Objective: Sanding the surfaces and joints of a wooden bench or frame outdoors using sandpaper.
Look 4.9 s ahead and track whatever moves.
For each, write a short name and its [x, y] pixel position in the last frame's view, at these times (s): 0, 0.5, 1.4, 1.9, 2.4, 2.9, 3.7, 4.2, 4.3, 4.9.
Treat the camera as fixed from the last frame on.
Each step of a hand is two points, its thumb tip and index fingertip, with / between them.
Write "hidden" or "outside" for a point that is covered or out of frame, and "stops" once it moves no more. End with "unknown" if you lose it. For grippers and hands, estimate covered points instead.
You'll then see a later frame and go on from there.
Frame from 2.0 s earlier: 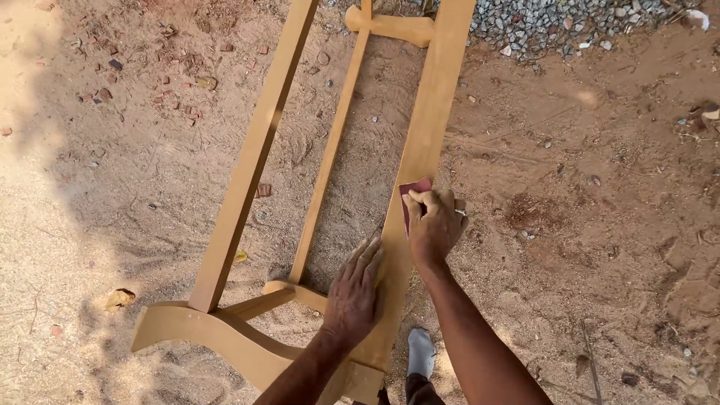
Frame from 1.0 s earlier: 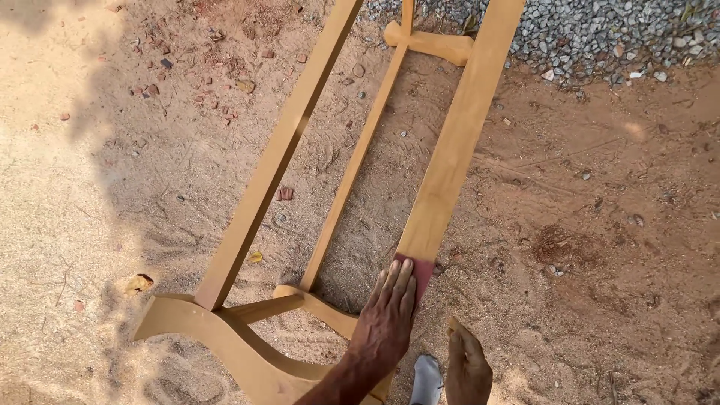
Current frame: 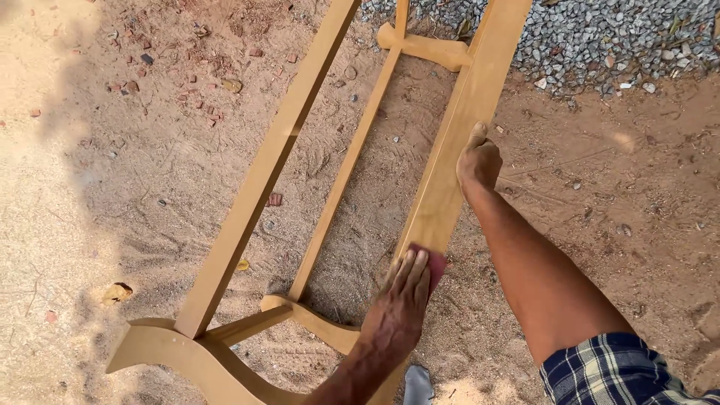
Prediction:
dark red sandpaper piece: [430, 263] [435, 236] [421, 266] [421, 320] [410, 339] [413, 352] [459, 278] [456, 279] [423, 341] [395, 377]
left hand: [420, 302]/[423, 268] [419, 283]/[424, 249] [410, 307]/[413, 275] [414, 351]/[416, 317] [408, 360]/[407, 331] [412, 371]/[411, 338] [440, 327]/[445, 291] [434, 329]/[438, 292] [413, 378]/[415, 340] [403, 391]/[394, 352]
right hand: [480, 121]/[467, 148] [479, 118]/[467, 146] [475, 112]/[466, 137] [479, 114]/[473, 137] [466, 154]/[459, 175] [466, 153]/[464, 173] stops

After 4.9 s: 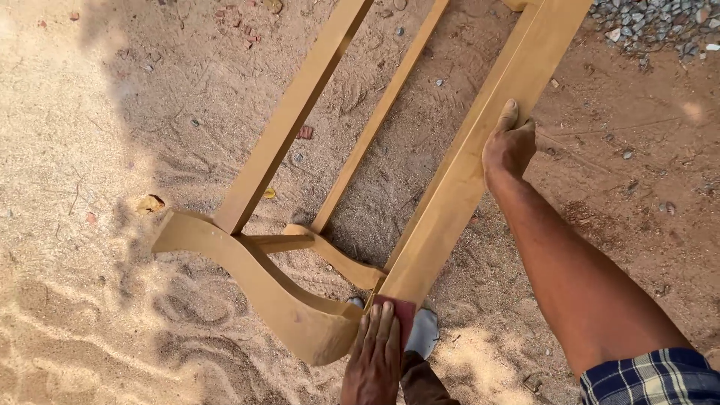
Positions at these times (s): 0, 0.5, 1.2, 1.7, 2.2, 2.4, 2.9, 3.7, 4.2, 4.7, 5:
dark red sandpaper piece: [398, 314] [410, 314] [434, 246] [421, 265] [411, 292] [458, 192] [451, 203] [467, 217] [435, 285] [484, 210] [503, 173]
left hand: [405, 327]/[401, 291] [411, 328]/[411, 297] [423, 274]/[429, 243] [418, 290]/[419, 259] [407, 308]/[410, 285] [428, 243]/[438, 211] [428, 241]/[436, 210] [449, 249]/[460, 218] [435, 307]/[435, 277] [468, 248]/[473, 213] [480, 213]/[492, 182]
right hand: [514, 96]/[512, 116] [513, 107]/[511, 126] [501, 117]/[491, 132] [496, 113]/[489, 130] [498, 118]/[497, 138] [495, 127]/[494, 145] [491, 146]/[488, 154] [595, 23]/[582, 46] [590, 5]/[604, 33] [587, 6]/[598, 40] [587, 5]/[604, 39]

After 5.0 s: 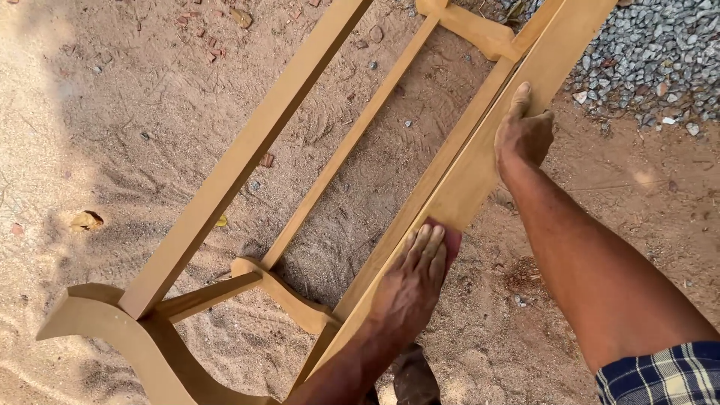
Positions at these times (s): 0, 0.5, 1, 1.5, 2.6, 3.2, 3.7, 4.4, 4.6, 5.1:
dark red sandpaper piece: [447, 240] [428, 244] [426, 256] [418, 273] [431, 258] [465, 202] [438, 235] [455, 205] [407, 294] [414, 284]
left hand: [424, 278]/[436, 248] [409, 275]/[422, 243] [413, 283]/[422, 252] [408, 296]/[416, 266] [413, 286]/[427, 254] [439, 244]/[453, 211] [420, 264]/[431, 235] [433, 242]/[438, 215] [405, 302]/[408, 274] [412, 297]/[415, 267]

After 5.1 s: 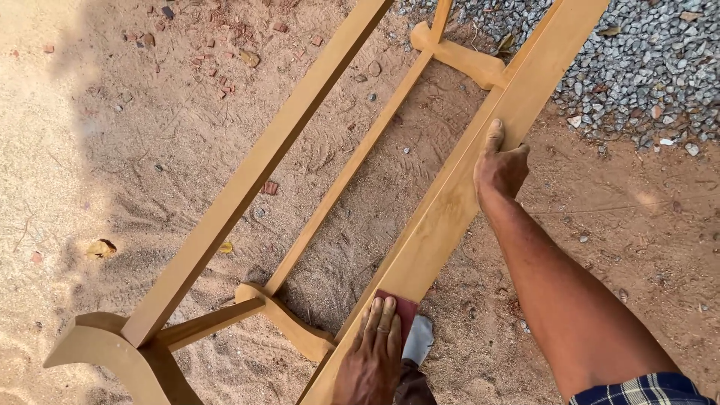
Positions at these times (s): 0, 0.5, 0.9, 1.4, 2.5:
dark red sandpaper piece: [399, 311] [392, 356] [461, 251] [473, 233] [468, 237]
left hand: [398, 324]/[401, 293] [393, 367]/[395, 336] [433, 294]/[448, 263] [439, 285]/[456, 252] [448, 277]/[456, 248]

